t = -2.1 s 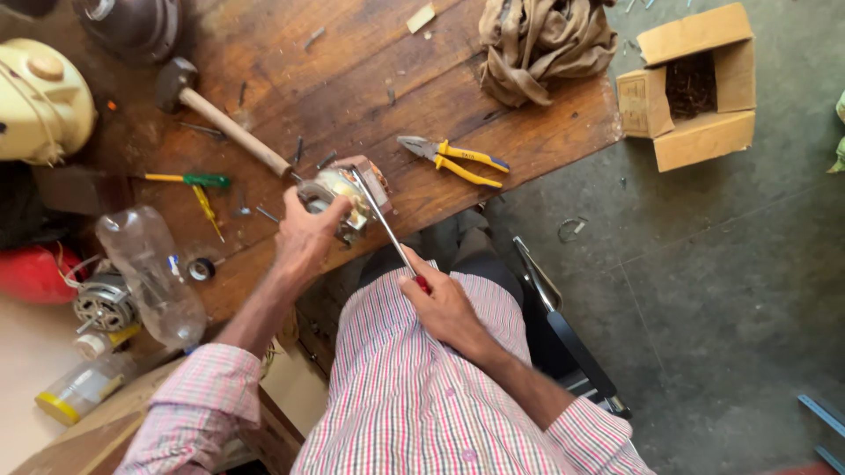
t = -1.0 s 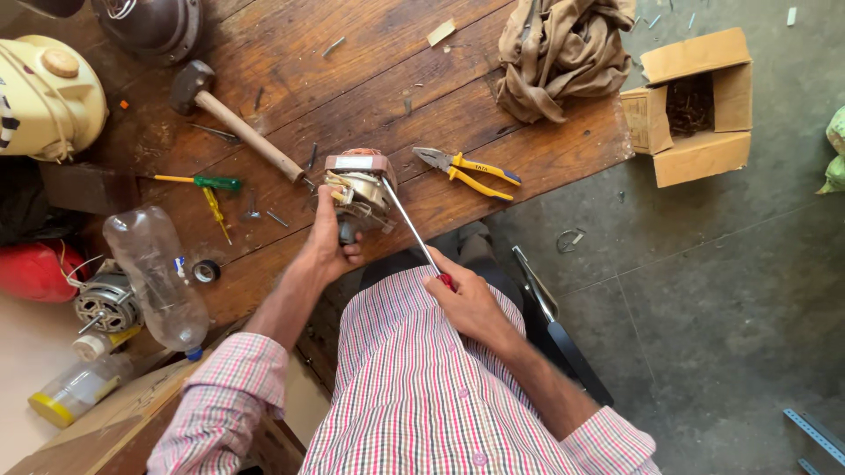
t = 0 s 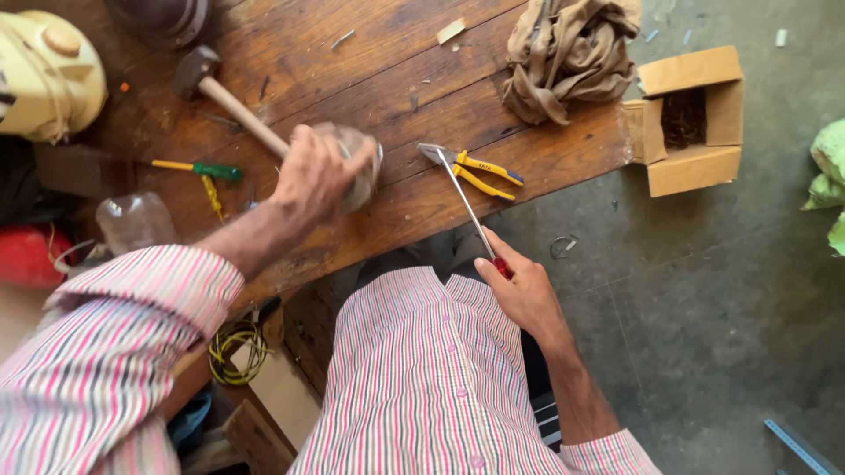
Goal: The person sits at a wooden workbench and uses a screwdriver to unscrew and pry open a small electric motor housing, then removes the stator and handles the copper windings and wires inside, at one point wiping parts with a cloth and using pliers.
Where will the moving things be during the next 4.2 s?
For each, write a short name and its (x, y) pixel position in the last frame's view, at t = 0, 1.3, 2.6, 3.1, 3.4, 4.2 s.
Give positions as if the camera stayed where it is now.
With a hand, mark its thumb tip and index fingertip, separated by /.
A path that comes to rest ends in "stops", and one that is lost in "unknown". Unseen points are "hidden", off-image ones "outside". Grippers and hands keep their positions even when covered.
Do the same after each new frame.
metal motor housing with rotor: (343, 166) (354, 191) (351, 187) (375, 206) (374, 195) (351, 206)
long red-handled screwdriver: (477, 222) (420, 236) (440, 241) (443, 240) (439, 228) (435, 239)
left hand: (339, 213)/(359, 138) (395, 182)/(332, 144) (370, 172)/(321, 149) (372, 185)/(352, 187) (356, 184)/(348, 192) (320, 195)/(357, 192)
right hand: (481, 261)/(489, 226) (417, 252)/(408, 227) (468, 289)/(459, 262) (459, 279)/(447, 257) (435, 269)/(430, 248) (442, 279)/(440, 253)

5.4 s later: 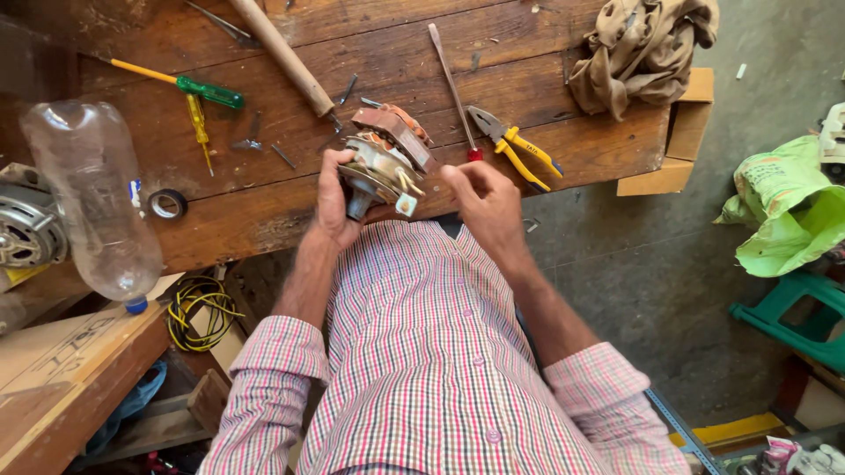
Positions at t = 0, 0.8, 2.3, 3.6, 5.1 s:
metal motor housing with rotor: (376, 173) (390, 175) (374, 168) (373, 159) (362, 159)
stator with copper windings: (395, 132) (402, 134) (382, 126) (383, 124) (377, 111)
long red-handled screwdriver: (457, 102) (457, 102) (457, 102) (457, 102) (455, 206)
left hand: (345, 148)/(382, 155) (374, 163)/(365, 153) (340, 151)/(346, 146) (357, 151)/(338, 138) (366, 155)/(333, 141)
right hand: (442, 166)/(443, 169) (426, 185)/(428, 182) (403, 172)/(410, 169) (412, 159)/(417, 171) (482, 257)/(476, 231)

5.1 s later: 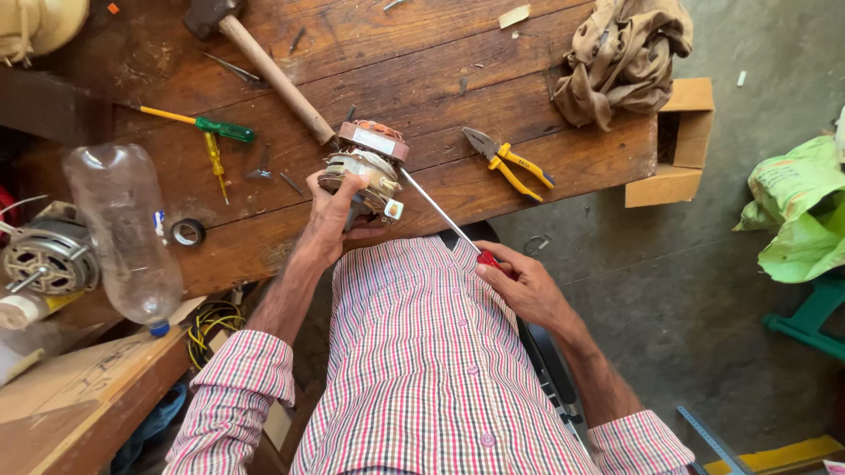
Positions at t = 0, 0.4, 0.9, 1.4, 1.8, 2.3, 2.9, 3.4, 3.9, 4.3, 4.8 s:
metal motor housing with rotor: (362, 185) (352, 174) (349, 188) (349, 196) (346, 193) (347, 194) (360, 207) (362, 202) stops
stator with copper windings: (374, 140) (353, 125) (354, 135) (354, 147) (356, 147) (360, 142) (381, 158) (381, 152) (381, 156) (380, 150) (378, 146)
long red-handled screwdriver: (453, 224) (429, 217) (483, 165) (436, 143) stops
left hand: (364, 180)/(336, 170) (351, 173)/(323, 171) (351, 191)/(319, 175) (352, 196)/(319, 182) (357, 196)/(318, 180) (345, 196)/(321, 188) (365, 209)/(333, 195) (367, 202)/(335, 191) (373, 209)/(328, 190) (371, 203)/(330, 185) (364, 199)/(333, 185)
right hand: (481, 271)/(475, 247) (442, 262)/(448, 236) (484, 218)/(496, 188) (374, 197)/(380, 190) (371, 193)/(376, 191) (387, 171)/(397, 174) (398, 193)/(411, 193) (390, 205)/(394, 210) (382, 205)/(386, 208) (384, 190)/(367, 165) (373, 162)/(358, 155)

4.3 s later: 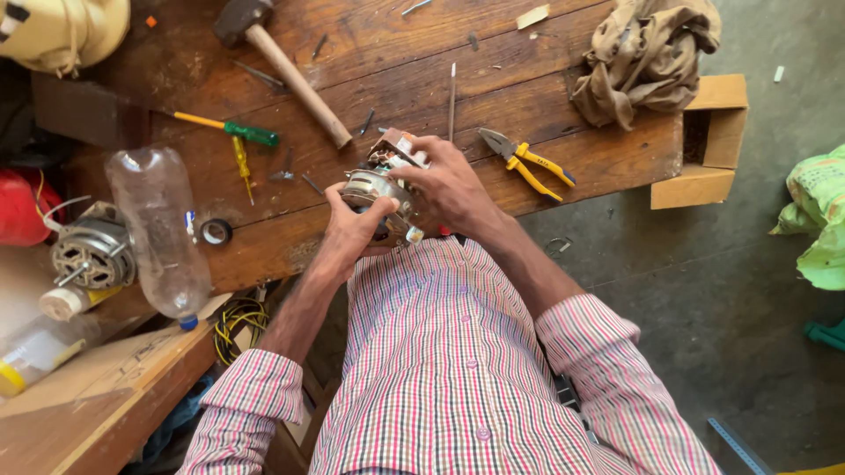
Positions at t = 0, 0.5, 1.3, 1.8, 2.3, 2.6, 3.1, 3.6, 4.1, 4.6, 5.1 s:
metal motor housing with rotor: (379, 199) (379, 199) (358, 233) (545, 279) (756, 367) outside outside outside outside outside hidden
light green woven sack: (815, 218) (815, 218) (815, 218) (815, 218) (815, 218) (815, 218) (815, 218) (815, 218) (815, 218) (811, 204) (841, 172)
left hand: (391, 203)/(351, 186) (384, 200)/(354, 186) (344, 236)/(354, 220) (503, 251)/(549, 273) (766, 343)/(745, 351) outside/(831, 416) outside outside outside outside outside
right hand: (403, 190)/(387, 166) (393, 163)/(378, 156) (530, 289)/(532, 277) (554, 337)/(539, 335) (725, 400)/(714, 384) outside outside outside outside outside outside

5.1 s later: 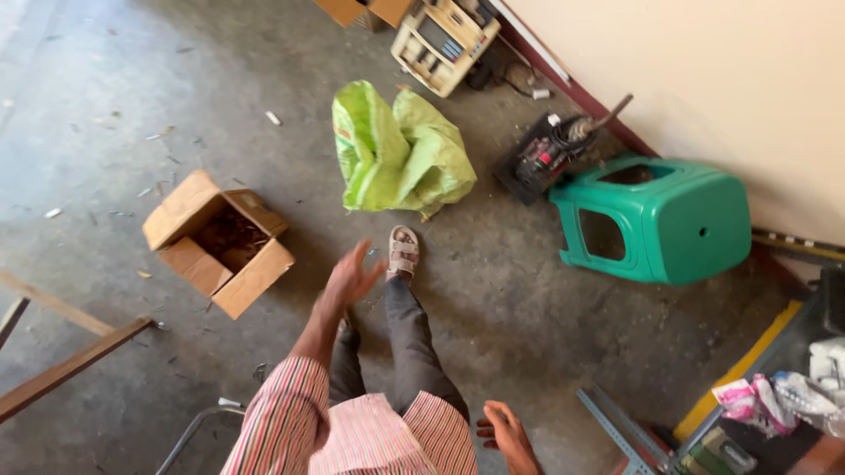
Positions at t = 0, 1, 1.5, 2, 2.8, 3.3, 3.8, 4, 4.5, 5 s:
right hand: (475, 384)/(473, 387) outside outside outside outside outside outside outside outside outside

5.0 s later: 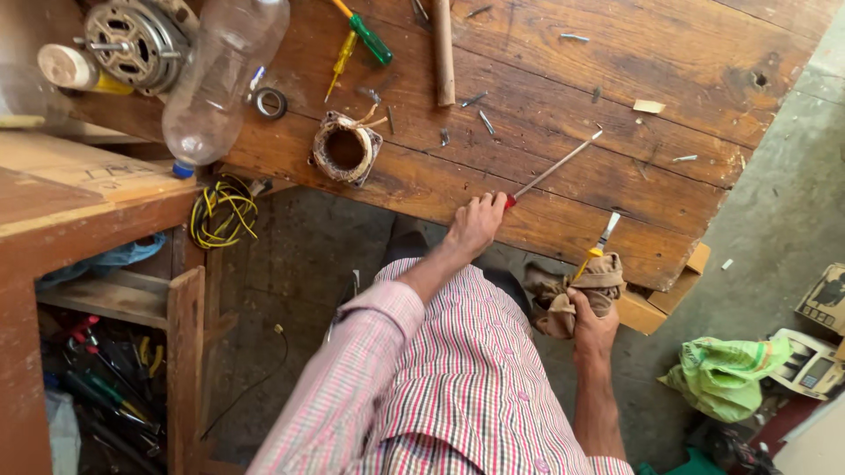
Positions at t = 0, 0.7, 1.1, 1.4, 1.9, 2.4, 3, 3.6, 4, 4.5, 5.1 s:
long red-handled screwdriver: (541, 177) (250, 134) (227, 138) (228, 125) (250, 101) (246, 93) (508, 160) (565, 122) (525, 123) (514, 168) (514, 168)
yellow-handled pliers: (597, 251) (292, 171) (280, 208) (275, 203) (290, 188) (276, 187) (470, 193) (527, 151) (489, 151) (457, 186) (457, 186)
brown cloth rag: (576, 290) (348, 219) (407, 179) (529, 153) (530, 86) (674, 133) (581, 325) (517, 366) (658, 323) (733, 183) (557, 248)
left hand: (516, 210)/(511, 179) (293, 190)/(313, 177) (291, 211)/(280, 188) (289, 208)/(277, 183) (299, 190)/(291, 165) (297, 195)/(282, 167) (475, 207)/(473, 187) (535, 164)/(530, 138) (500, 176)/(494, 144) (451, 261)/(428, 241) (598, 249)/(620, 250)
right hand: (573, 282)/(580, 277) (350, 262)/(364, 201) (406, 191)/(402, 153) (540, 162)/(557, 120) (492, 92)/(528, 33) (722, 145)/(729, 129) (581, 325)/(597, 332) (538, 363)/(536, 369) (643, 338)/(683, 331) (827, 222)/outside (560, 319)/(617, 294)

